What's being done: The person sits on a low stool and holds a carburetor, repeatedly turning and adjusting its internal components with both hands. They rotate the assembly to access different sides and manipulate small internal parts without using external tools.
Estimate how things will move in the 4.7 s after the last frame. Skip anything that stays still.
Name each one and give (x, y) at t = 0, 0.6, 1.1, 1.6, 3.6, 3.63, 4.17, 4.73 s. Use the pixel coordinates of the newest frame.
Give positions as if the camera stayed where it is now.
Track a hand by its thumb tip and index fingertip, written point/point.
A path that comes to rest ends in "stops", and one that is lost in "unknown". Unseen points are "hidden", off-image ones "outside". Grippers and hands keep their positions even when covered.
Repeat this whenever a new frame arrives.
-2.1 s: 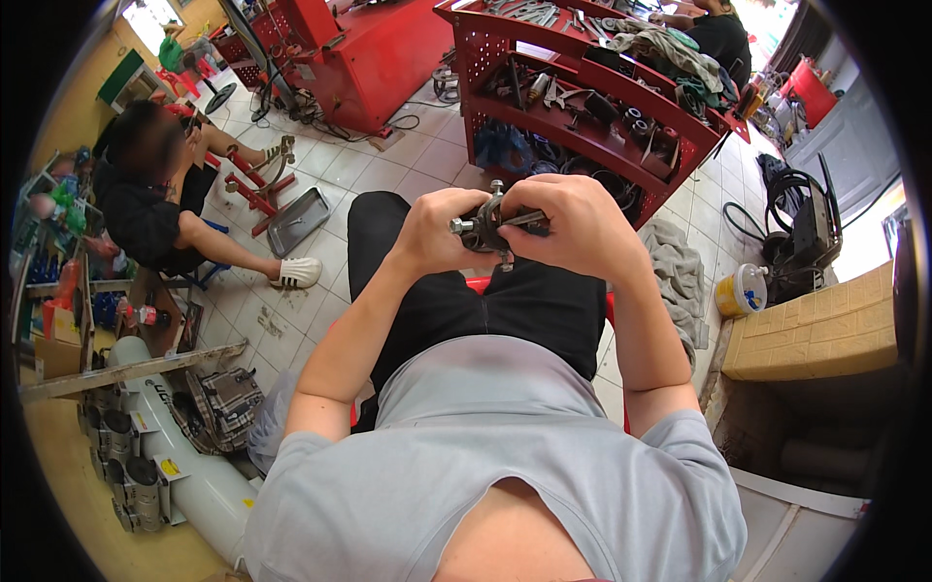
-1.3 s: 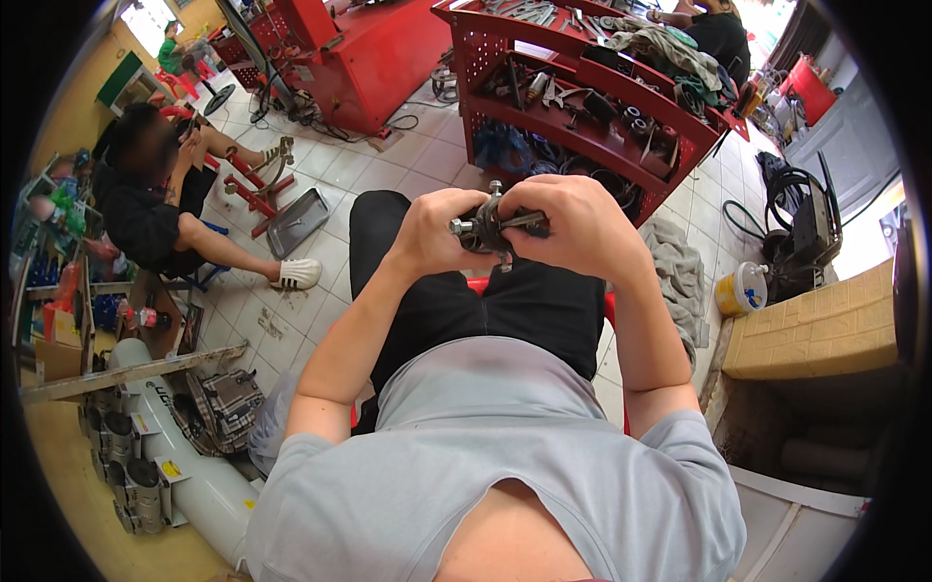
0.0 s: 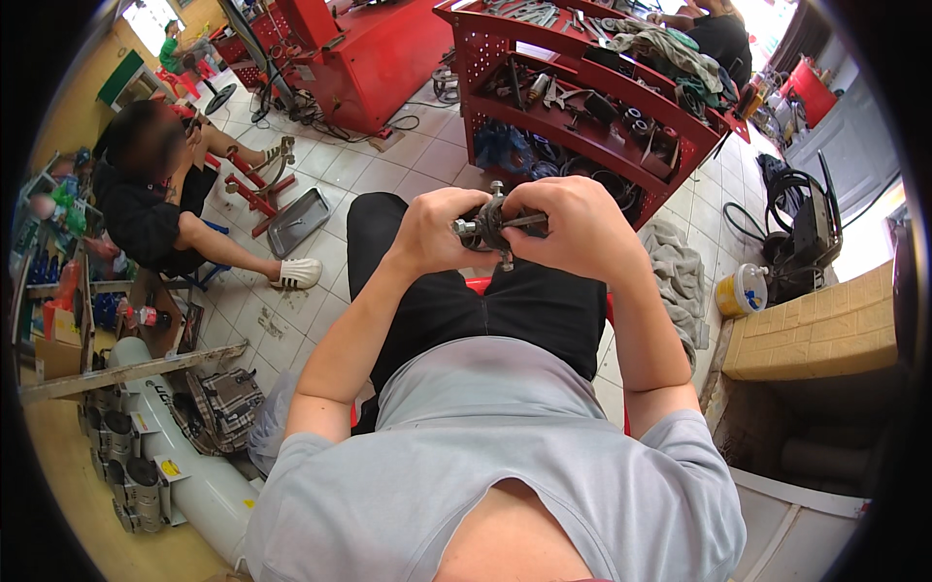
left hand: (497, 256)/(493, 205) (494, 254)/(492, 205) (495, 256)/(492, 206) (494, 250)/(489, 201) (492, 245)/(487, 202) (492, 244)/(486, 201) (490, 233)/(479, 192) (508, 248)/(487, 196)
right hand: (515, 235)/(514, 218) (512, 232)/(513, 215) (515, 233)/(510, 218) (513, 228)/(512, 208) (514, 232)/(515, 218) (513, 231)/(515, 217) (514, 224)/(516, 209) (525, 212)/(520, 177)

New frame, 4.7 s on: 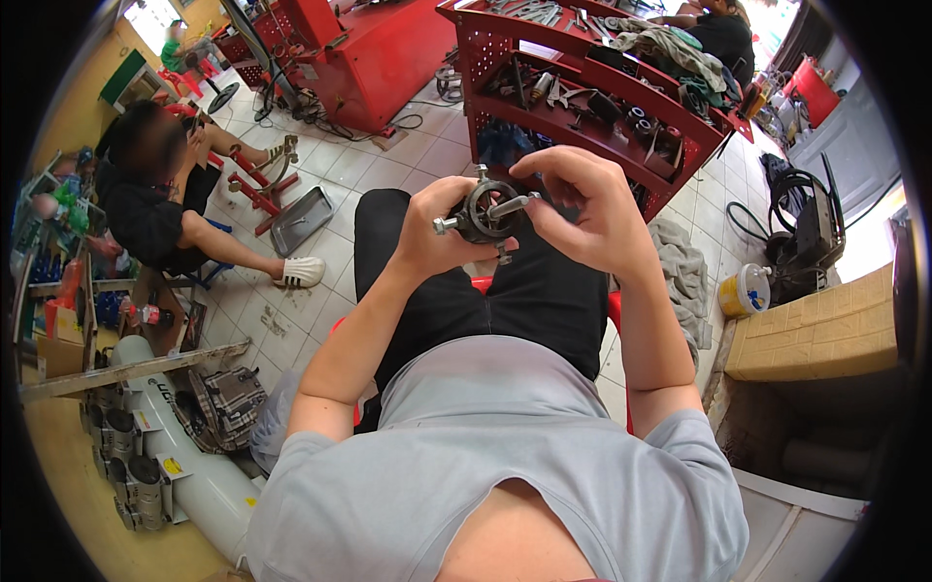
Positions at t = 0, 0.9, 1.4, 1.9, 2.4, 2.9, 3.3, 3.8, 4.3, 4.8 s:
metal carburetor assembly with bolts: (488, 212) (459, 195) (438, 181) (489, 215) (480, 214) (499, 205) (494, 213) stops
left hand: (511, 247)/(490, 195) (442, 171)/(479, 175) (425, 151)/(453, 166) (518, 261)/(494, 187) (520, 261)/(505, 195) (501, 260)/(490, 157) (482, 302)/(473, 141) (502, 294)/(467, 141) (517, 304)/(467, 153) (530, 299)/(473, 148)
right hand: (528, 211)/(524, 176) (513, 179)/(517, 164) (489, 216)/(515, 185) (486, 300)/(510, 115) (478, 301)/(486, 138) (485, 274)/(516, 145) (484, 277)/(513, 150) (480, 279)/(511, 150) (526, 269)/(519, 126) (546, 252)/(526, 122)

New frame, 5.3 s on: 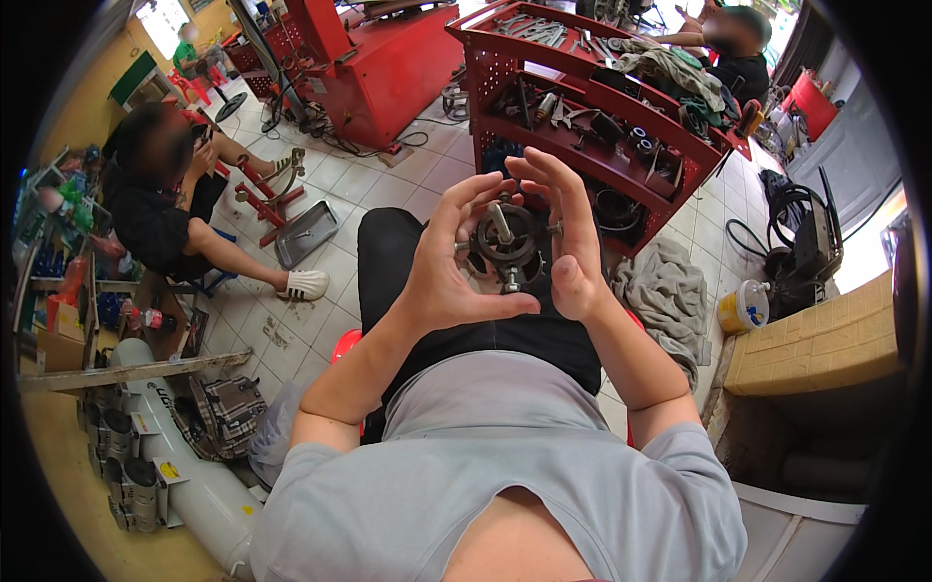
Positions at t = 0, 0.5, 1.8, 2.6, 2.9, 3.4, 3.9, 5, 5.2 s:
metal carburetor assembly with bolts: (505, 239) (507, 236) (501, 236) (502, 235) (501, 236) (503, 236) (502, 241) (507, 225) (536, 214)
left hand: (531, 310)/(495, 171) (524, 300)/(496, 175) (514, 296)/(486, 191) (518, 296)/(486, 215) (516, 296)/(484, 219) (517, 294)/(488, 229) (516, 292)/(490, 240) (521, 293)/(484, 190) (501, 252)/(473, 180)
right hand: (555, 264)/(533, 145) (564, 261)/(533, 143) (546, 254)/(521, 150) (542, 246)/(520, 150) (543, 246)/(518, 151) (541, 246)/(517, 151) (541, 247)/(517, 150) (483, 263)/(484, 220) (494, 244)/(503, 210)

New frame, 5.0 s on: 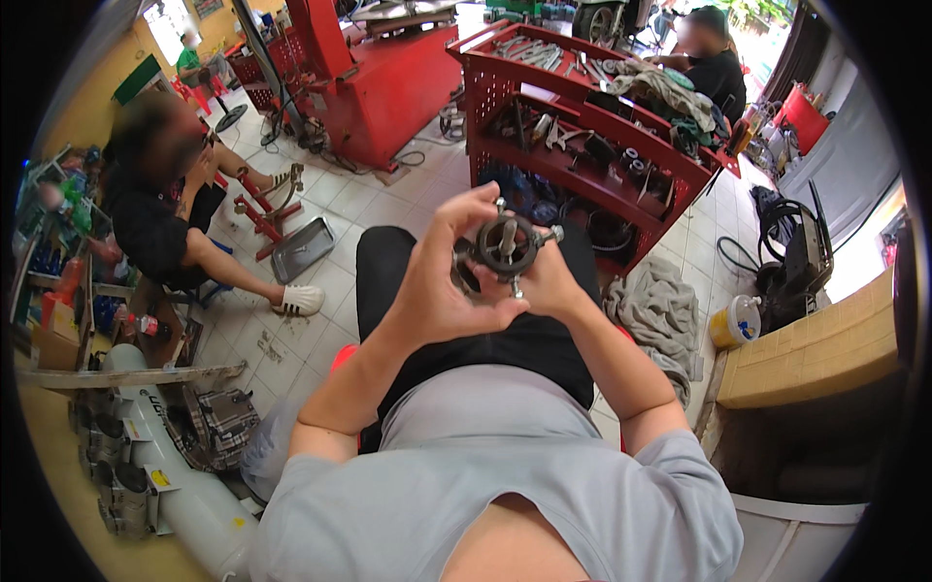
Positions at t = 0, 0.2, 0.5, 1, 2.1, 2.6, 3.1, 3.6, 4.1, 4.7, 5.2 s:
metal carburetor assembly with bolts: (505, 244) (533, 234) (534, 235) (531, 240) (504, 237) (504, 233) (501, 232) (501, 246) (507, 257) stops
left hand: (518, 309)/(485, 210) (500, 269)/(475, 200) (488, 245)/(477, 226) (486, 248)/(477, 233) (479, 256)/(474, 240) (478, 250)/(473, 235) (478, 242)/(473, 231) (499, 283)/(493, 238) (512, 298)/(500, 249) stops
right hand: (481, 280)/(483, 239) (493, 262)/(502, 229) (490, 261)/(502, 227) (490, 267)/(502, 235) (508, 242)/(510, 211) (515, 231)/(516, 206) (516, 230)/(516, 206) (497, 263)/(499, 217) (495, 283)/(494, 225) (495, 271)/(499, 217) (493, 271)/(494, 222)

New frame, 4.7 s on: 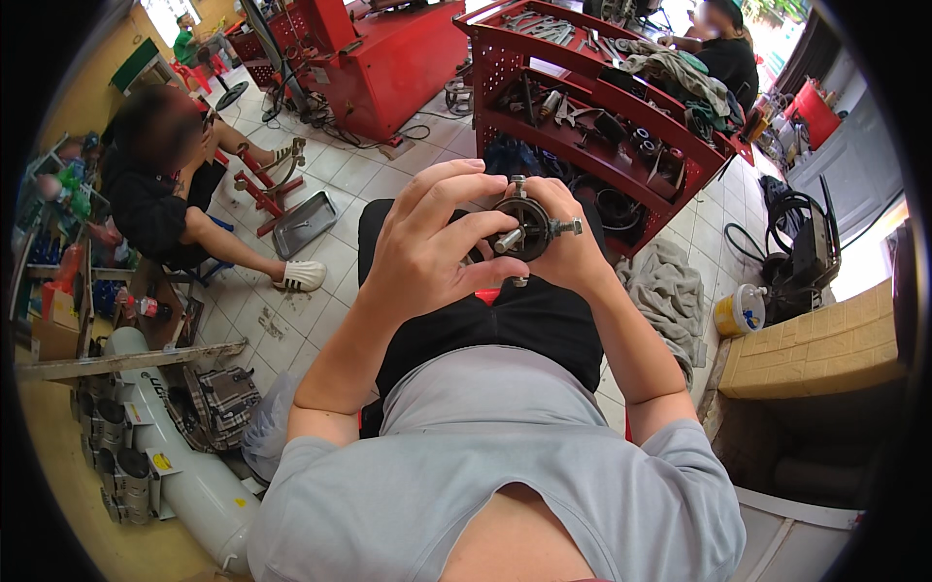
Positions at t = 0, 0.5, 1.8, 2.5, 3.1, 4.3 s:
right hand: (503, 246)/(508, 190) (501, 246)/(503, 196) (493, 263)/(496, 205) stops

